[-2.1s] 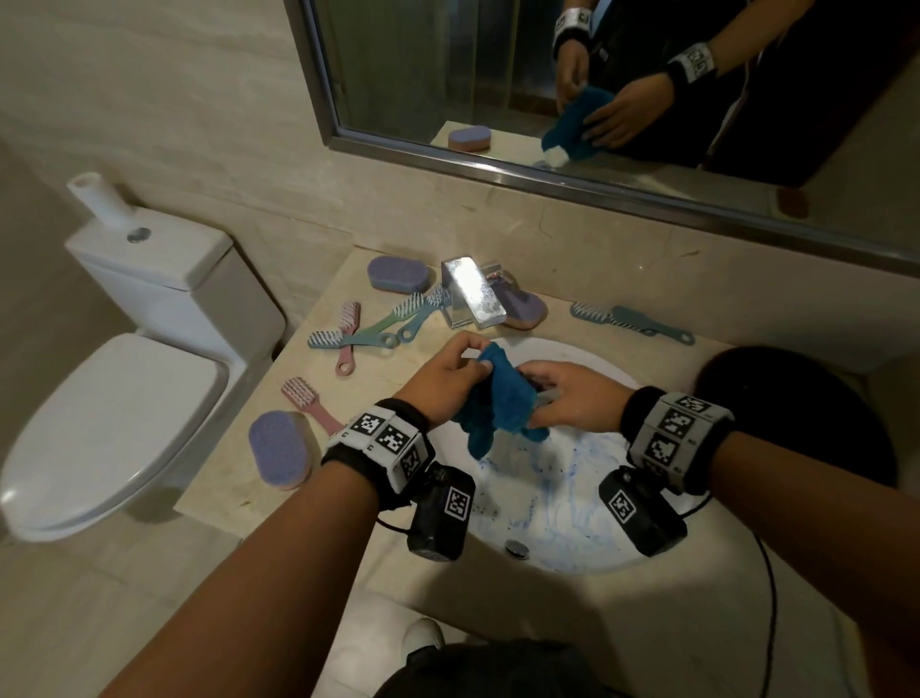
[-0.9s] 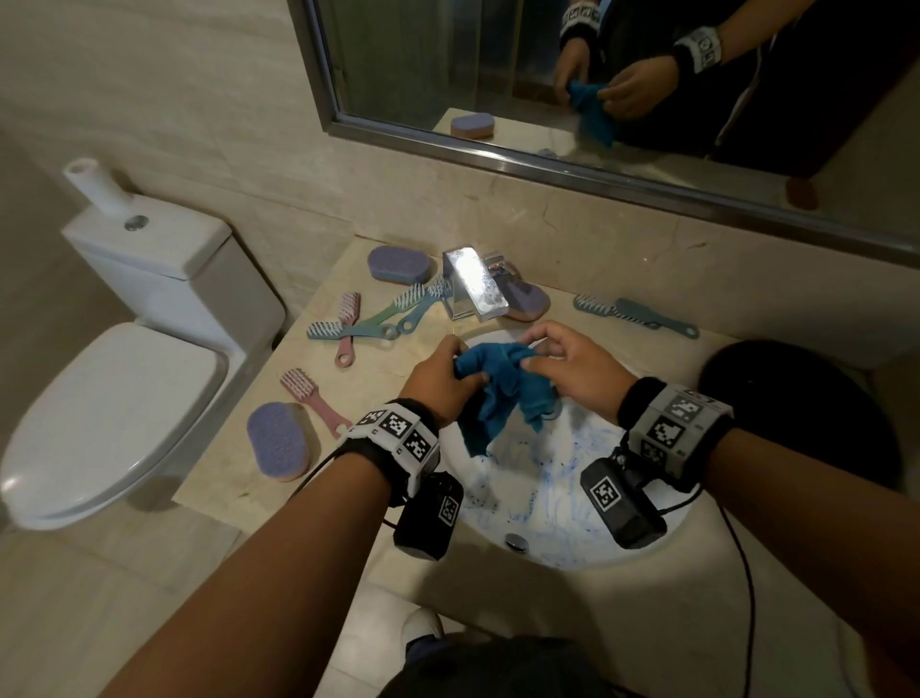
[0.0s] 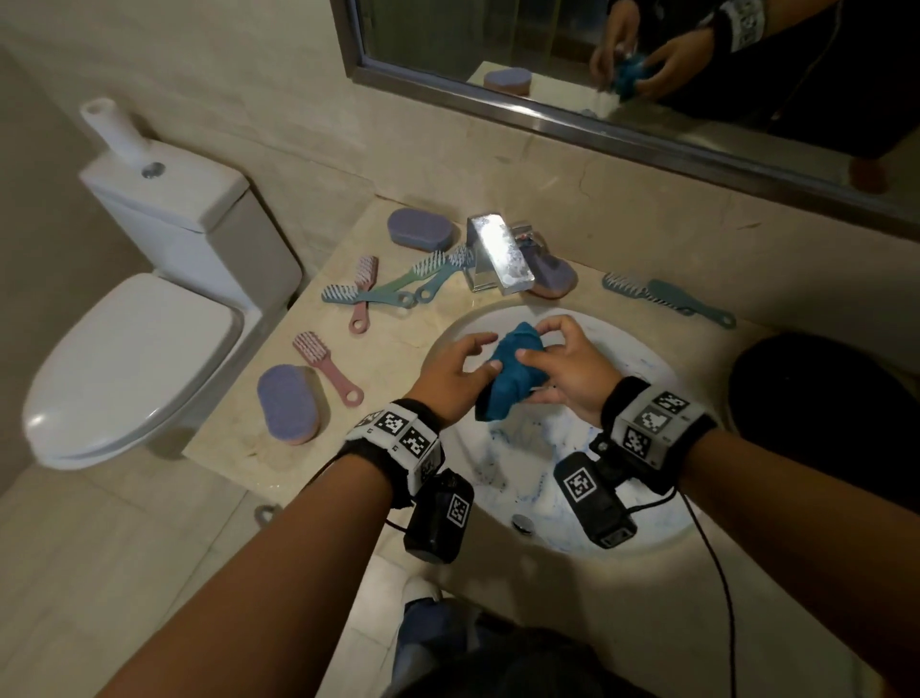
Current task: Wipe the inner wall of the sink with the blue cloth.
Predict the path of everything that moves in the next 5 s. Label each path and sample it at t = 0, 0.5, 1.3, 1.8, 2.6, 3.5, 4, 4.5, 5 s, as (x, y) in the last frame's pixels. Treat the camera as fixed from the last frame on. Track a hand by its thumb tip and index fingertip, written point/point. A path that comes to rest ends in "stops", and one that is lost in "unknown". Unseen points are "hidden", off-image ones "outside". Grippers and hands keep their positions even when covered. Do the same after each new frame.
blue cloth: (512, 370) (487, 387) (453, 406) (447, 423) (445, 428) (459, 462) (492, 498) (483, 486) (456, 442)
left hand: (498, 362)/(499, 337) (475, 397)/(474, 379) (440, 471)/(404, 373) stops
right hand: (516, 351)/(530, 337) (487, 393)/(480, 361) (453, 408)/(452, 397) (450, 421)/(437, 406) (447, 434)/(437, 423) (466, 468)/(454, 456) (500, 500)/(482, 498) (487, 489)/(471, 482) (457, 442)/(445, 431)

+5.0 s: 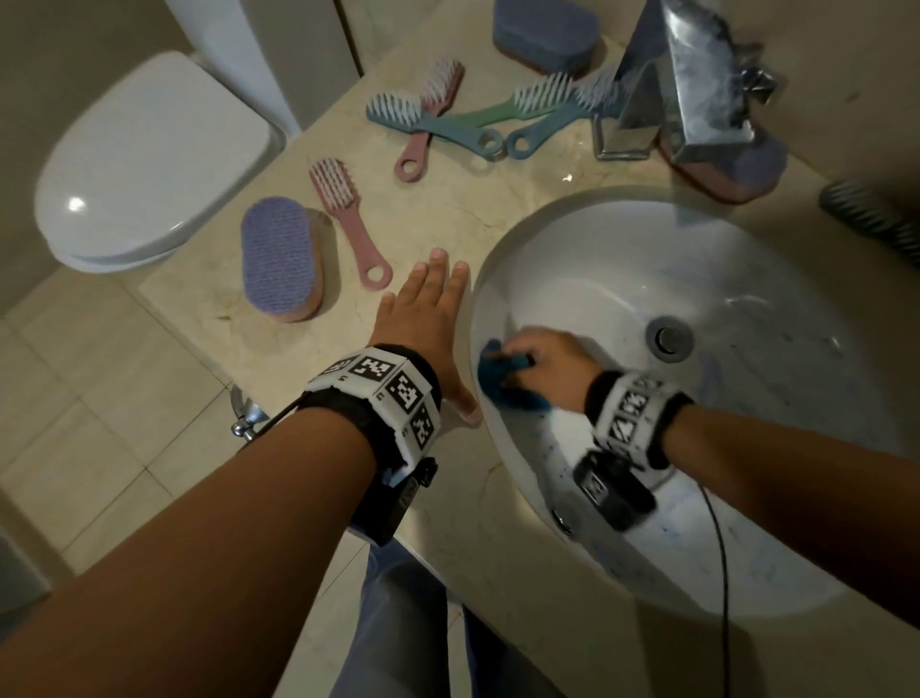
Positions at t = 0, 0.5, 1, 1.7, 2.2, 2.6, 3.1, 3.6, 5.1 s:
blue cloth: (503, 377) (516, 395) (521, 395) (521, 415) (525, 407) (527, 376) (532, 415) (524, 395) (536, 411)
right hand: (505, 378)/(494, 357) (512, 401)/(507, 381) (517, 386)/(511, 369) (525, 422)/(507, 396) (530, 405)/(514, 386) (551, 380)/(533, 371) (548, 414)/(522, 399) (541, 395)/(511, 381) (558, 414)/(530, 401)

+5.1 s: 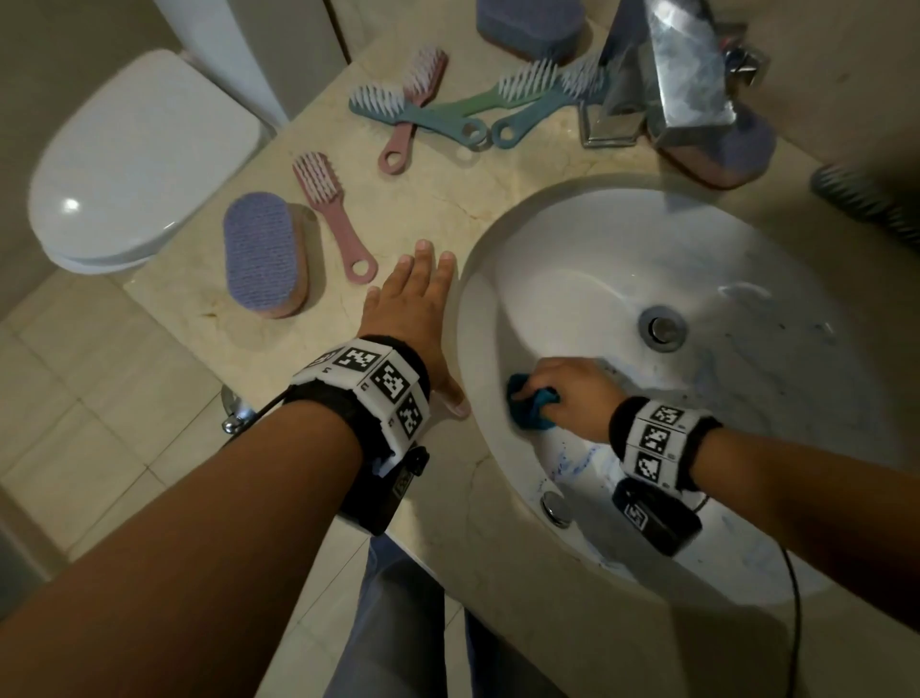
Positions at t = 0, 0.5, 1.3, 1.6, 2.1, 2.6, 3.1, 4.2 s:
blue cloth: (528, 403) (536, 432) (526, 462) (526, 463) (604, 412) (738, 345) (764, 307) (752, 310)
left hand: (462, 411)/(443, 249) (462, 409)/(443, 250) (461, 408)/(443, 246) (462, 407)/(444, 249) (505, 352)/(523, 242) (660, 323)/(662, 240) (656, 248)/(664, 230) (653, 296)/(680, 237)
right hand: (550, 406)/(522, 393) (558, 444)/(518, 426) (531, 469)/(500, 449) (517, 461)/(500, 437) (614, 403)/(600, 361) (773, 350)/(784, 278) (864, 336)/(827, 267) (887, 302)/(841, 282)

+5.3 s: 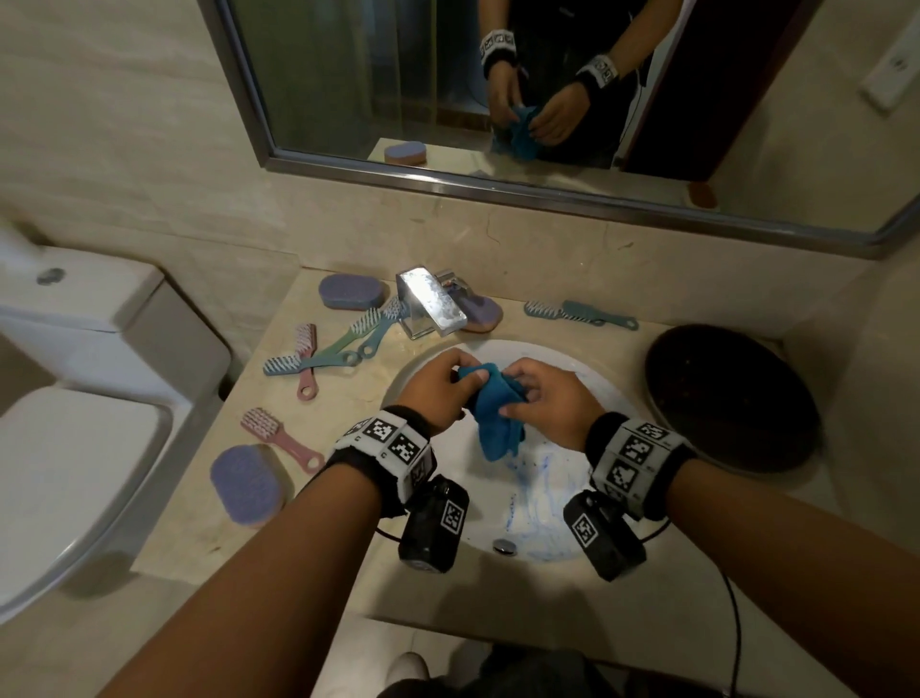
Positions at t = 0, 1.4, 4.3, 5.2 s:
blue cloth: (496, 410) (476, 372) (471, 366) (465, 391)
left hand: (484, 370)/(481, 372) (399, 391)/(408, 342) (391, 372)/(416, 334) (393, 371)/(416, 333)
right hand: (500, 410)/(500, 380) (479, 371)/(488, 368) (482, 359)/(490, 363) (469, 387)/(476, 382)

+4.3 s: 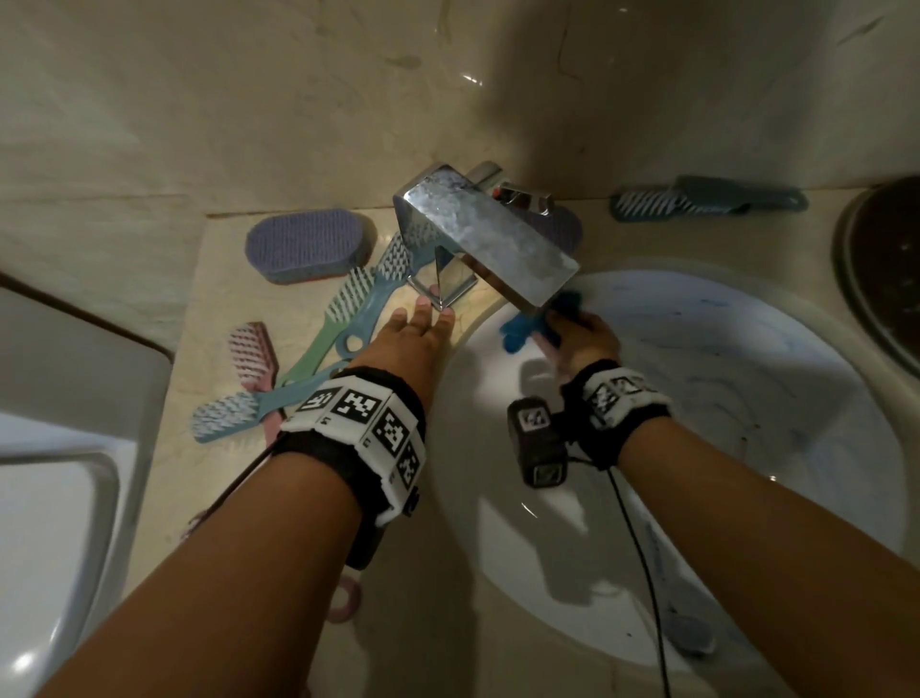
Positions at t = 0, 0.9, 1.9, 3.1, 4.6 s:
blue cloth: (533, 324) (527, 362) (539, 382) (549, 457) (599, 569)
left hand: (423, 383)/(447, 300) (426, 380)/(447, 300) (431, 381)/(448, 301) (429, 380)/(446, 303) (436, 533)/(417, 434)
right hand: (553, 311)/(559, 312) (534, 356)/(539, 343) (535, 386)/(539, 374) (548, 442)/(529, 440) (604, 555)/(578, 546)

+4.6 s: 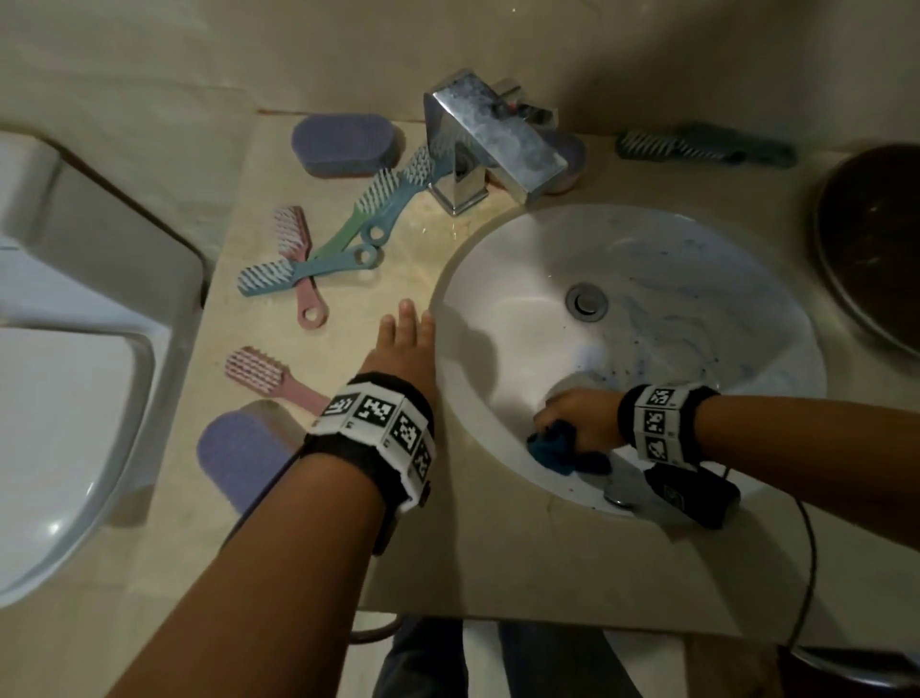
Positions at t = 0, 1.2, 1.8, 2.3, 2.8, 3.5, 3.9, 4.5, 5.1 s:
blue cloth: (558, 450) (550, 453) (577, 478) (603, 491) (642, 408) (890, 460) outside (794, 325) (714, 248)
left hand: (427, 383)/(421, 308) (427, 387)/(420, 307) (427, 388)/(421, 306) (437, 401)/(429, 320) (575, 432)/(559, 345) (825, 410)/(845, 435) (896, 343)/(906, 331) (792, 347)/(780, 278) (696, 243)/(694, 231)
right hand: (564, 439)/(544, 433) (544, 457)/(531, 447) (569, 470)/(557, 469) (588, 462)/(574, 468) (671, 379)/(654, 369) outside outside (876, 325)/(865, 276) (746, 247)/(736, 240)

